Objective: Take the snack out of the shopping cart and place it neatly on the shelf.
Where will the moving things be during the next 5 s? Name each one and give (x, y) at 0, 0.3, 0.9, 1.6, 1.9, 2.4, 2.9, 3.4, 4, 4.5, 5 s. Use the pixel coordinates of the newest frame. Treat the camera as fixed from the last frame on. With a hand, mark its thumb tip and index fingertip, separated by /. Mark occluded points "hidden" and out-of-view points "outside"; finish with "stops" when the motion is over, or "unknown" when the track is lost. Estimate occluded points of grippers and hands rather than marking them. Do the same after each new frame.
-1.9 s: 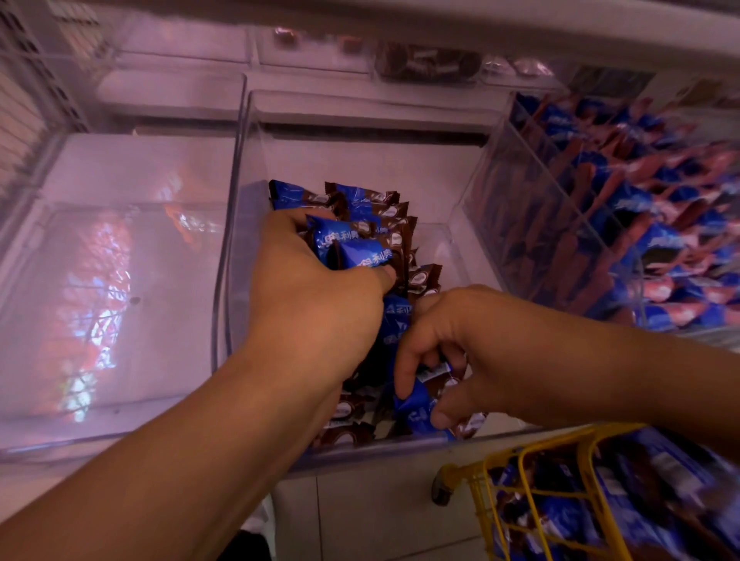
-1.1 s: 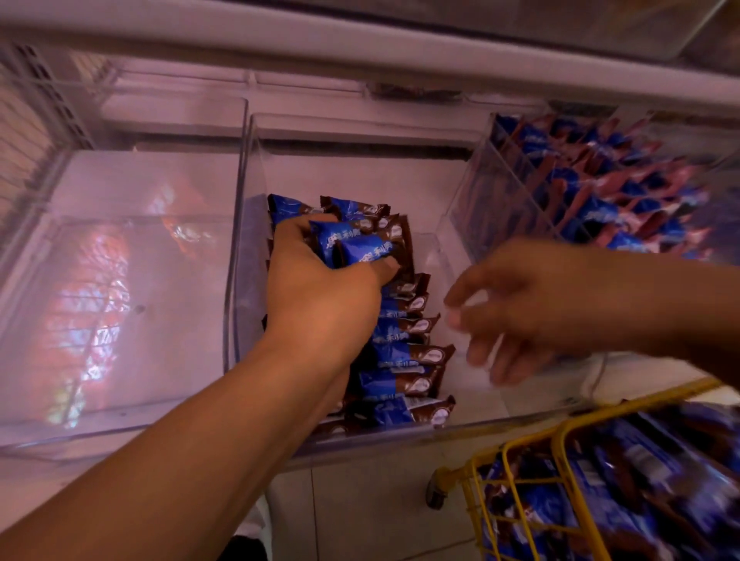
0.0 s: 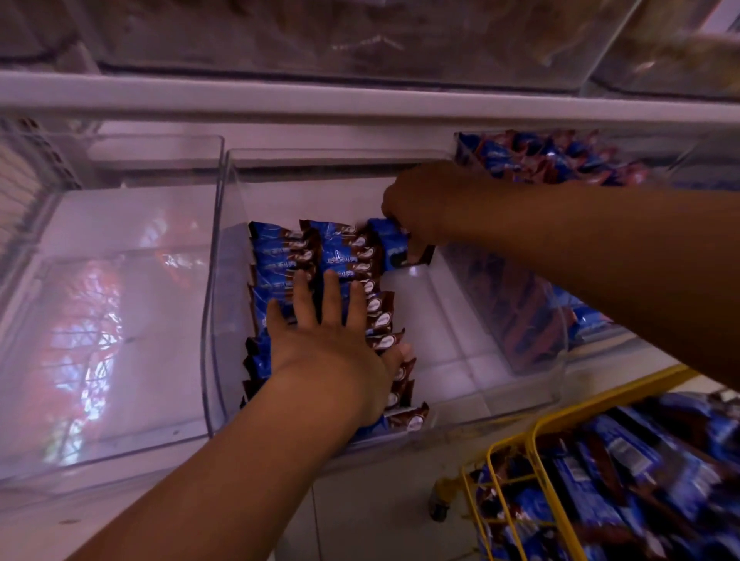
bunch of blue and brown snack packets: (397, 243) (396, 246) (426, 262) stops
bunch of blue and brown snack packets: hidden hidden hidden (643, 467) (722, 494) outside outside outside outside (616, 437) (415, 252)
left hand: (402, 339)/(357, 276) (392, 336)/(361, 276) (681, 544)/(658, 483) (597, 494)/(598, 470) (682, 533)/(674, 529) (714, 460)/(713, 426) outside/(723, 348) outside/(731, 348) (710, 385)/(690, 368) (606, 501)/(588, 334) (393, 299)/(363, 239)
right hand: (410, 255)/(404, 221) (412, 239)/(409, 217) outside/(644, 455) (681, 524)/(621, 442) outside/(707, 487) outside outside outside outside (588, 518)/(520, 328) (431, 287)/(438, 227)

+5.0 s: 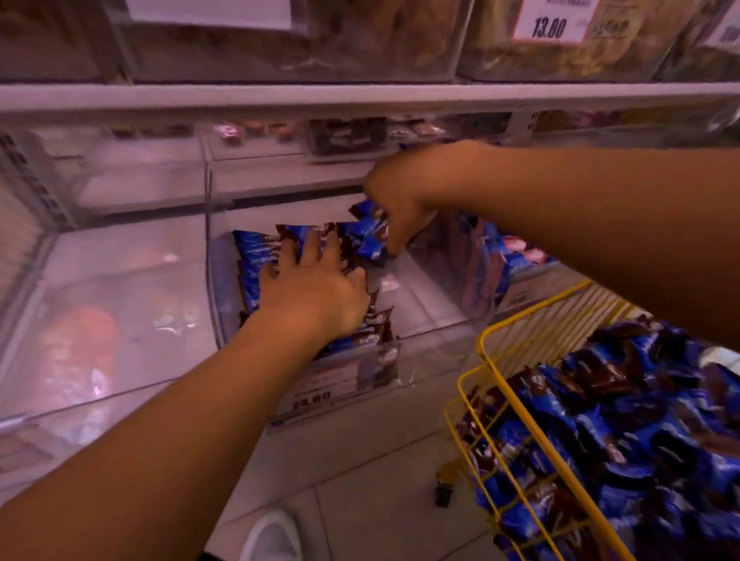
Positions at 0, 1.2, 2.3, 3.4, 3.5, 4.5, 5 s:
bunch of blue and brown snack packets: (372, 229) hidden (368, 258) stops
bunch of blue and brown snack packets: hidden hidden (608, 423) (685, 339) (684, 333) (615, 282) (617, 306)
left hand: (359, 267)/(330, 226) (502, 248)/(457, 268) (549, 412)/(572, 398) (662, 378)/(632, 378) (662, 344)/(611, 348) (581, 249)/(605, 267) (610, 310)/(584, 272)
right hand: (390, 256)/(390, 211) (561, 317)/(589, 313) (632, 422)/(614, 413) (720, 338)/(624, 307) outside/(636, 304) (639, 266)/(623, 265) (735, 314)/(704, 290)

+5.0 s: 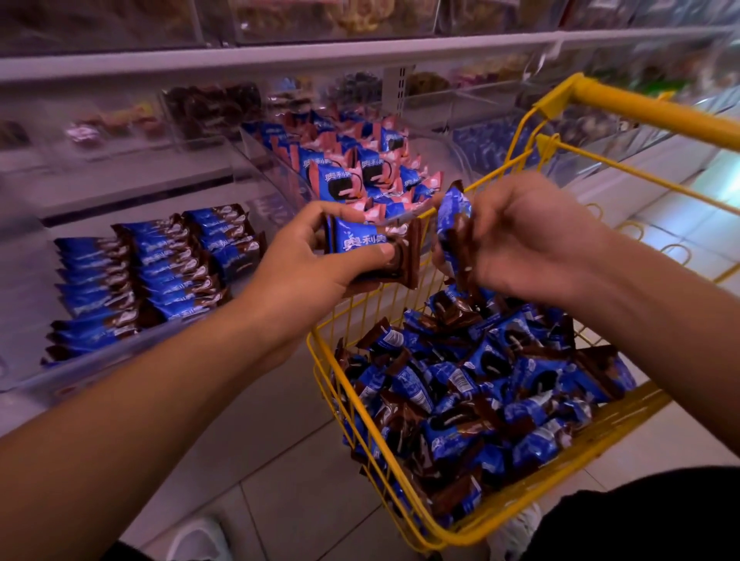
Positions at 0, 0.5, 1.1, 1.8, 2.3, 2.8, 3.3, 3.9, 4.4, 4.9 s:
bunch of blue and brown snack packets: (387, 245) (387, 241) (376, 255) (344, 282) (214, 243) (235, 269) (241, 266) stops
bunch of blue and brown snack packets: hidden hidden hidden hidden hidden hidden hidden hidden (441, 376) (445, 266)
left hand: (388, 250)/(367, 220) (372, 269)/(358, 231) (368, 297)/(359, 227) (283, 315)/(330, 245) (204, 281)/(186, 252) (178, 325)/(206, 294) (202, 253)/(167, 269) (432, 427)/(421, 366) (404, 392)/(412, 357) (379, 257)/(405, 284)
right hand: (475, 233)/(449, 217) (430, 235)/(412, 196) (413, 267)/(393, 216) (344, 306)/(329, 267) (238, 264)/(232, 221) (247, 288)/(222, 241) (239, 254)/(220, 210) (500, 457)/(469, 404) (480, 390)/(462, 381) (480, 270)/(476, 274)

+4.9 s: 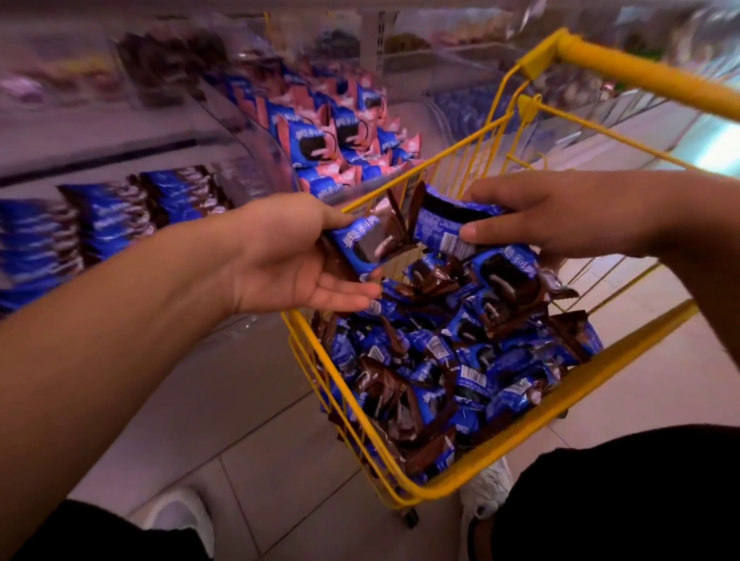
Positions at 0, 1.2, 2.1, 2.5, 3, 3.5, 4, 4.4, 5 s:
bunch of blue and brown snack packets: (422, 228) (390, 197) (402, 220) (383, 208) (384, 221) (356, 232) (326, 171) (191, 181) (225, 253)
left hand: (353, 220)/(381, 247) (368, 202)/(376, 215) (390, 236)/(385, 227) (365, 187)/(368, 198) (341, 150)/(395, 184) (277, 135)/(374, 180) (294, 132)/(306, 150) (135, 185)/(133, 192) (168, 250)/(160, 230)
right hand: (457, 231)/(453, 236) (458, 194)/(422, 184) (429, 198)/(410, 164) (415, 226)/(380, 172) (410, 251)/(392, 169) (352, 283)/(342, 190) (295, 231)/(298, 146) (204, 211)/(187, 162) (201, 255)/(200, 228)

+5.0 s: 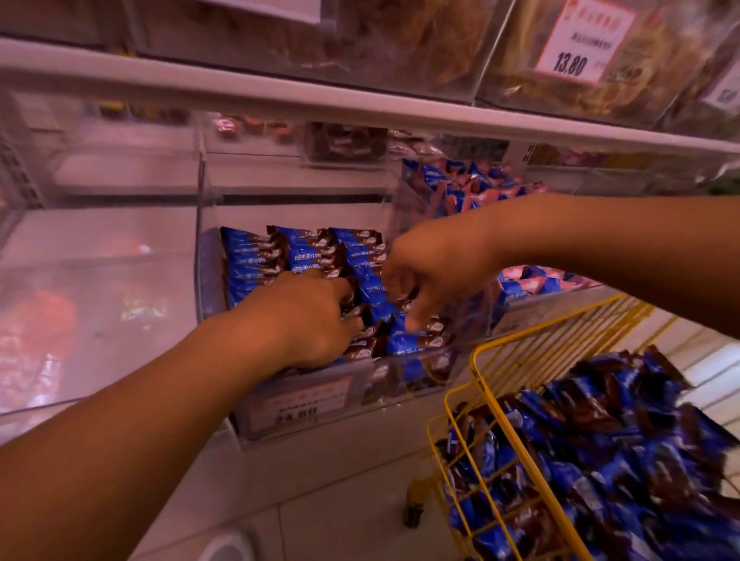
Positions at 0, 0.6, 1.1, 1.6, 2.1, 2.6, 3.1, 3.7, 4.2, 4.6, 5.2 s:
bunch of blue and brown snack packets: (414, 333) (412, 349) stops
bunch of blue and brown snack packets: hidden hidden hidden hidden (605, 512) (609, 524) (595, 503) (650, 433) (658, 377) (658, 376) (646, 394)
left hand: (369, 319)/(351, 291) (368, 341)/(355, 289) (626, 466)/(582, 423) (535, 525)/(528, 496) (551, 470)/(543, 449) (561, 449)/(575, 443) (567, 464)/(586, 418) (625, 402)/(609, 389) (624, 386)/(612, 370) (643, 334)/(643, 356) (647, 409)/(642, 375)
right hand: (403, 334)/(393, 301) (406, 344)/(388, 335) outside/(595, 464) outside/(619, 541) outside/(647, 551) outside/(596, 513) outside/(585, 534) (700, 471)/(649, 431) (707, 381)/(631, 356) (694, 389)/(667, 355) (730, 386)/(692, 380)

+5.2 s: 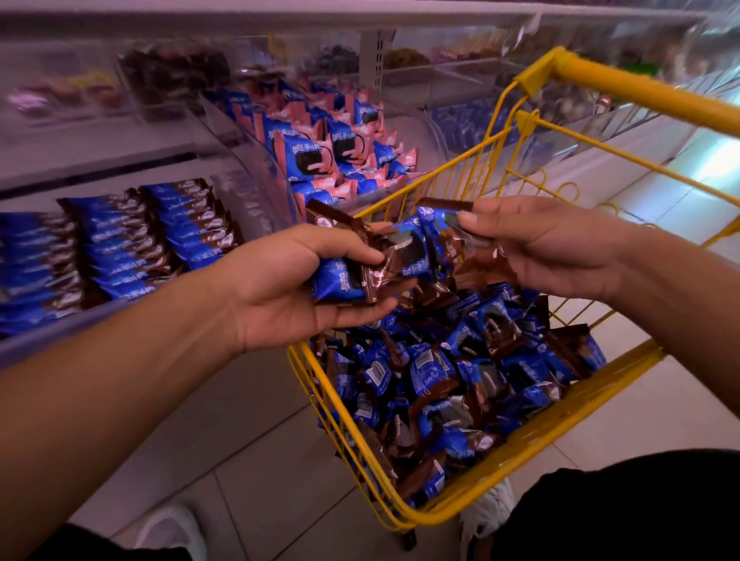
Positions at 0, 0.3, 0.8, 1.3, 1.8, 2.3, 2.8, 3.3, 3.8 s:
bunch of blue and brown snack packets: (399, 254) (400, 258) (381, 244) (373, 226) (355, 233) (341, 280) (44, 215) (1, 190) (8, 203)
left hand: (380, 265)/(405, 240) (390, 251)/(414, 252) (410, 235)/(413, 222) (377, 202)/(411, 222) (379, 219)/(397, 232) (370, 295)/(388, 292) outside outside outside
right hand: (464, 226)/(433, 230) (440, 236)/(406, 220) (424, 242)/(391, 235) (436, 206)/(411, 188) (402, 256)/(420, 257) (390, 330)/(324, 222) (90, 289)/outside outside/(22, 195) (20, 245)/outside

